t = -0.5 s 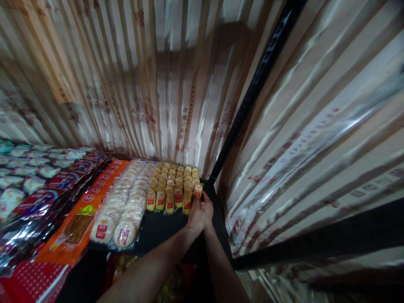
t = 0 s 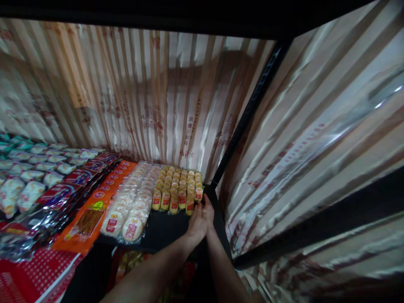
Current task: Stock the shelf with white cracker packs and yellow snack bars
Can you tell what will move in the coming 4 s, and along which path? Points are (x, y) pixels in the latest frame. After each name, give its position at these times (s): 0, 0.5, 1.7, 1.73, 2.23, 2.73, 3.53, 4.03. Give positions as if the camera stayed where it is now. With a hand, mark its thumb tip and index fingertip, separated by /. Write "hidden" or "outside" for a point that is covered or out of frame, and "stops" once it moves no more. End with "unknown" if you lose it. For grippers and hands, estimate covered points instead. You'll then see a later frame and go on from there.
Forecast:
yellow snack bar with red label: hidden hidden hidden hidden hidden hidden (155, 253) (187, 236)
left hand: (204, 211)/(203, 203) (200, 213)/(200, 205) (130, 286)/(138, 280) (129, 285)/(136, 278) (128, 277)/(132, 271) (131, 280)/(130, 272) (152, 265)/(156, 254) (184, 246)/(181, 232)
right hand: (199, 203)/(200, 194) (199, 202)/(200, 193) (140, 279)/(134, 271) (139, 279)/(133, 271) unknown

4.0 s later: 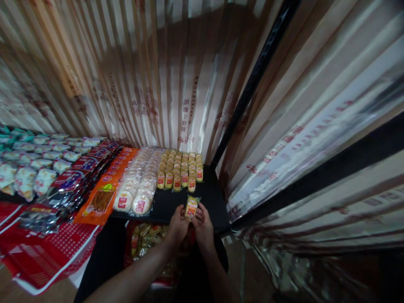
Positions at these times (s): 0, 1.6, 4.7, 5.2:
yellow snack bar with red label: (191, 208) (202, 180) stops
left hand: (189, 215)/(185, 205) (203, 191)/(202, 185) unknown
right hand: (192, 214)/(198, 203) (203, 184)/(203, 177) (153, 236)/(152, 236) (156, 253)/(146, 243)

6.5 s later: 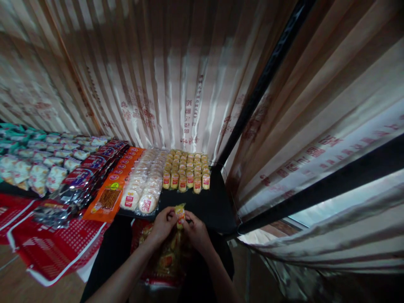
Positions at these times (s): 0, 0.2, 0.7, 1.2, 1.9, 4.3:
yellow snack bar with red label: (180, 214) (178, 209) (170, 194) (167, 187) stops
left hand: (179, 215)/(179, 212) (174, 211)/(174, 206) (169, 207)/(170, 198) (171, 203)/(168, 193) (171, 200)/(169, 193) unknown
right hand: (182, 219)/(180, 211) (180, 211)/(178, 206) (171, 196)/(171, 191) (169, 190)/(173, 188) (171, 193)/(170, 187) (155, 246)/(154, 237)

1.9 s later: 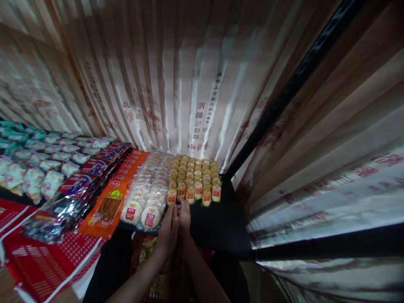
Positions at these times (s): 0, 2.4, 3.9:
yellow snack bar with red label: hidden (154, 274) (185, 211)
right hand: (177, 206)/(176, 198) (158, 267)/(157, 255) (189, 215)/(189, 207)

